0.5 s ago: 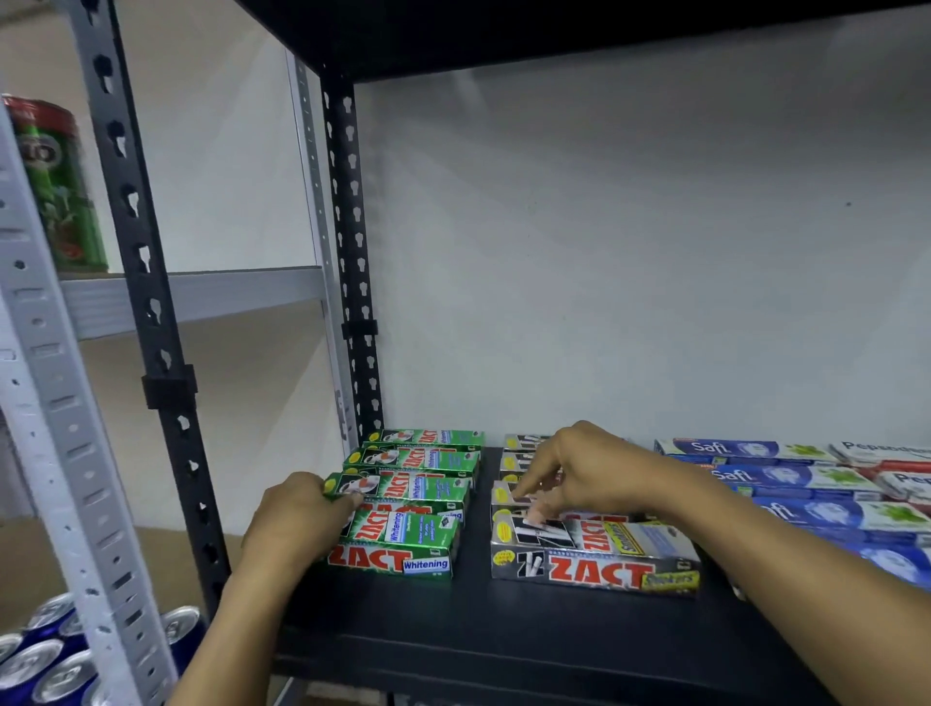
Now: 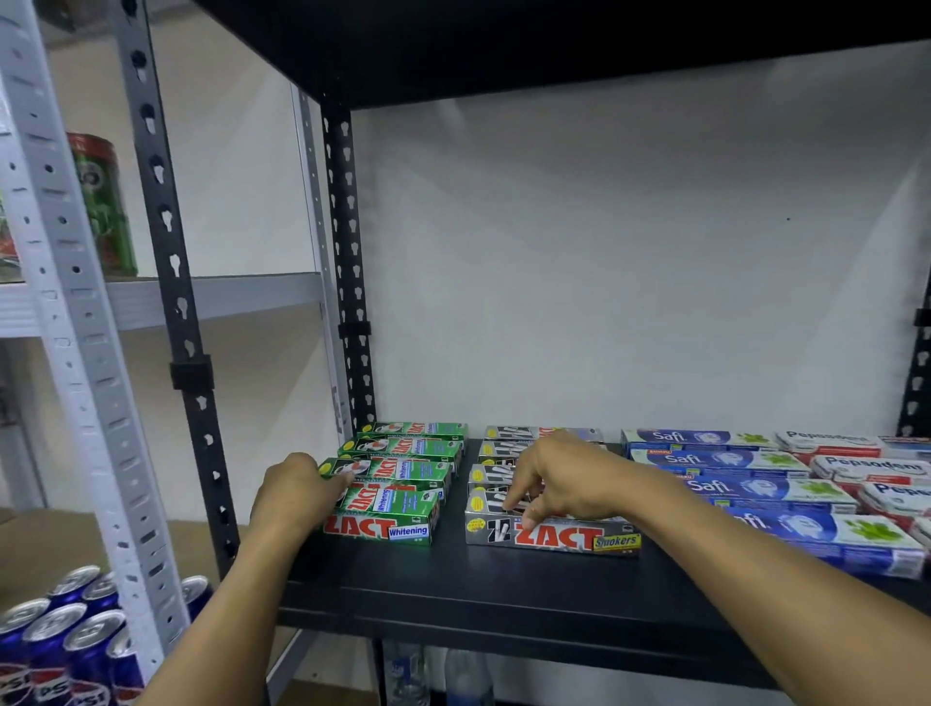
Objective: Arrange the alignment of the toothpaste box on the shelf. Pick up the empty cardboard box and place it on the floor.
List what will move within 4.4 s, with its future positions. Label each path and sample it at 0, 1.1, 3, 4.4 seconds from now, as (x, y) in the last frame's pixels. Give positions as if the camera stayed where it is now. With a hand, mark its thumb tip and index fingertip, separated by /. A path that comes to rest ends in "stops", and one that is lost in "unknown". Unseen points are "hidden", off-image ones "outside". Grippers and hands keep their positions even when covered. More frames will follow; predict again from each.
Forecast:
grey Zact Smokers toothpaste box: (553, 530) (539, 517) (515, 472) hidden
left hand: (354, 472)/(327, 491) (553, 531)/(566, 512) outside outside
right hand: (517, 524)/(499, 503) (747, 550)/(714, 521) outside unknown

